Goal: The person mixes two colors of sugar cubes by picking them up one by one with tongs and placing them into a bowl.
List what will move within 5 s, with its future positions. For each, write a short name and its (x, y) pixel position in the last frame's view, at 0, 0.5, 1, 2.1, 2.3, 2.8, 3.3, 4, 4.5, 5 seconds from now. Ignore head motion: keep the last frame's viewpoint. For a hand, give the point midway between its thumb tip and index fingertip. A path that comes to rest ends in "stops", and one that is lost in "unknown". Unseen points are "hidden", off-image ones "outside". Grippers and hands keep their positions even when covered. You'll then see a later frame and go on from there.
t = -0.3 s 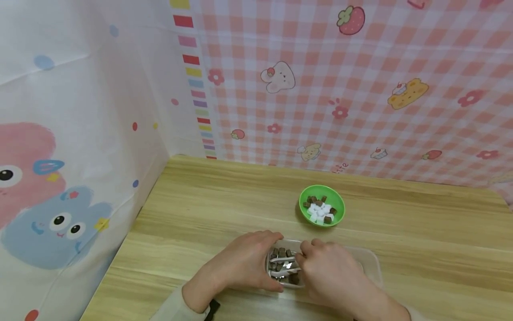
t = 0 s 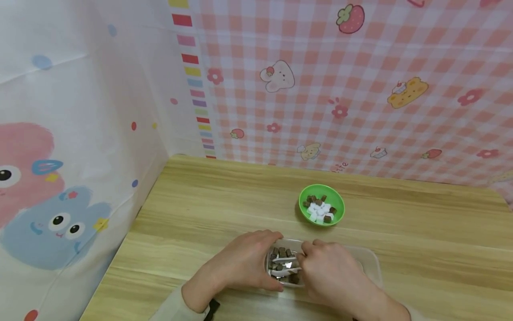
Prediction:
white tongs: (290, 265) (294, 265) (297, 258) (321, 232) (336, 212) (339, 212) (320, 240) (299, 259) (293, 262) (294, 260)
brown sugar cube: hidden hidden (285, 256) (295, 228) (313, 204) (314, 214) stops
right hand: (304, 262) (310, 263) (311, 253) (326, 232) (339, 216) (343, 214) (323, 236) (308, 255) stops

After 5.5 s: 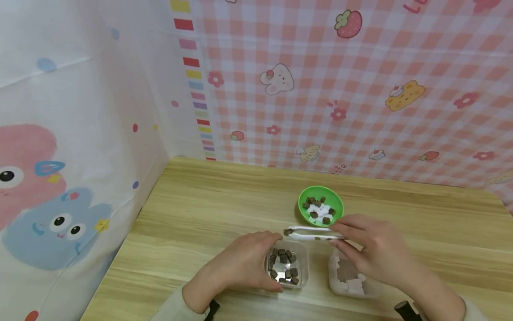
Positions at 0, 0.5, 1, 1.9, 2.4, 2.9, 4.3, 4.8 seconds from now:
white tongs: (317, 234) (347, 207) (335, 222) (306, 255) (291, 262) (286, 265) stops
brown sugar cube: (287, 232) hidden hidden (305, 211) stops
right hand: (325, 233) (347, 208) (337, 222) (307, 252) (302, 262) stops

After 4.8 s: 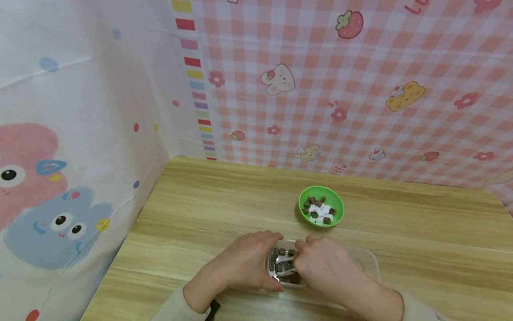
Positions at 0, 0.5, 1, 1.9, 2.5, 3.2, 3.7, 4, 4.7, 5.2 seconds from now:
white tongs: (288, 265) (293, 263) (321, 232) (347, 206) (323, 237) (295, 260) (287, 268) (287, 266) (303, 251) (334, 209)
brown sugar cube: hidden (279, 266) (294, 230) (313, 209) stops
brown sugar cube: hidden hidden hidden hidden hidden hidden hidden (285, 271) (282, 254) (297, 237)
right hand: (305, 262) (307, 260) (324, 230) (348, 210) (323, 233) (315, 257) (307, 264) (306, 262) (311, 247) (336, 213)

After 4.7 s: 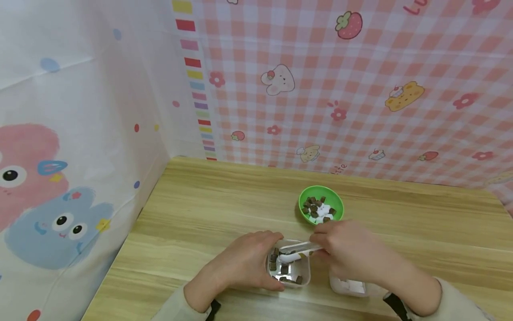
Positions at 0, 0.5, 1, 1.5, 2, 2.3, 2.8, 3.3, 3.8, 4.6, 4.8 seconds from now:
white tongs: (303, 251) (334, 209) (347, 203) (330, 226) (309, 251) (302, 258) (294, 261) (289, 266) (297, 259) (348, 207) (353, 206)
brown sugar cube: (282, 254) (297, 237) (313, 219) stops
brown sugar cube: hidden hidden hidden hidden hidden hidden hidden (283, 267) (280, 263) (322, 196) (320, 205)
right hand: (311, 246) (336, 213) (348, 205) (331, 224) (314, 248) (308, 256) (308, 259) (306, 262) (308, 256) (350, 208) (352, 206)

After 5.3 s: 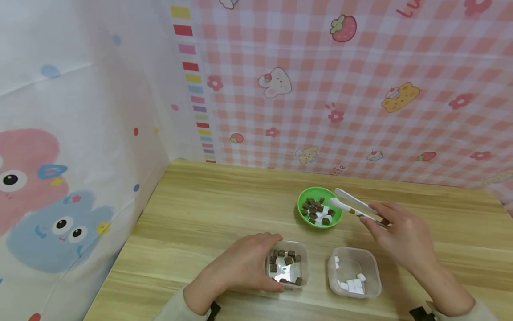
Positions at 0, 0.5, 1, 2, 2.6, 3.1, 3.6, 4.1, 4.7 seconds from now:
white tongs: (360, 208) (358, 211) (345, 218) (301, 255) (291, 260) (288, 261) (289, 264) (298, 251) (335, 208)
brown sugar cube: (289, 260) (289, 260) (289, 260) (289, 260) (289, 260) (286, 264) (286, 264) (285, 253) (310, 202)
right hand: (357, 212) (356, 214) (345, 220) (311, 254) (309, 255) (305, 255) (306, 258) (309, 248) (339, 211)

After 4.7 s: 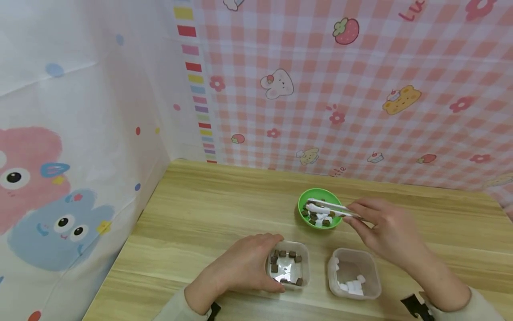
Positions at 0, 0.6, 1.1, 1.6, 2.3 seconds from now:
white tongs: (336, 210) (353, 206) (370, 203) (398, 214) (404, 241)
brown sugar cube: (311, 203) (320, 211) stops
left hand: (281, 258) (281, 260) (281, 259) (274, 251) (259, 235)
right hand: (340, 212) (353, 206) (365, 206) (395, 219) (404, 243)

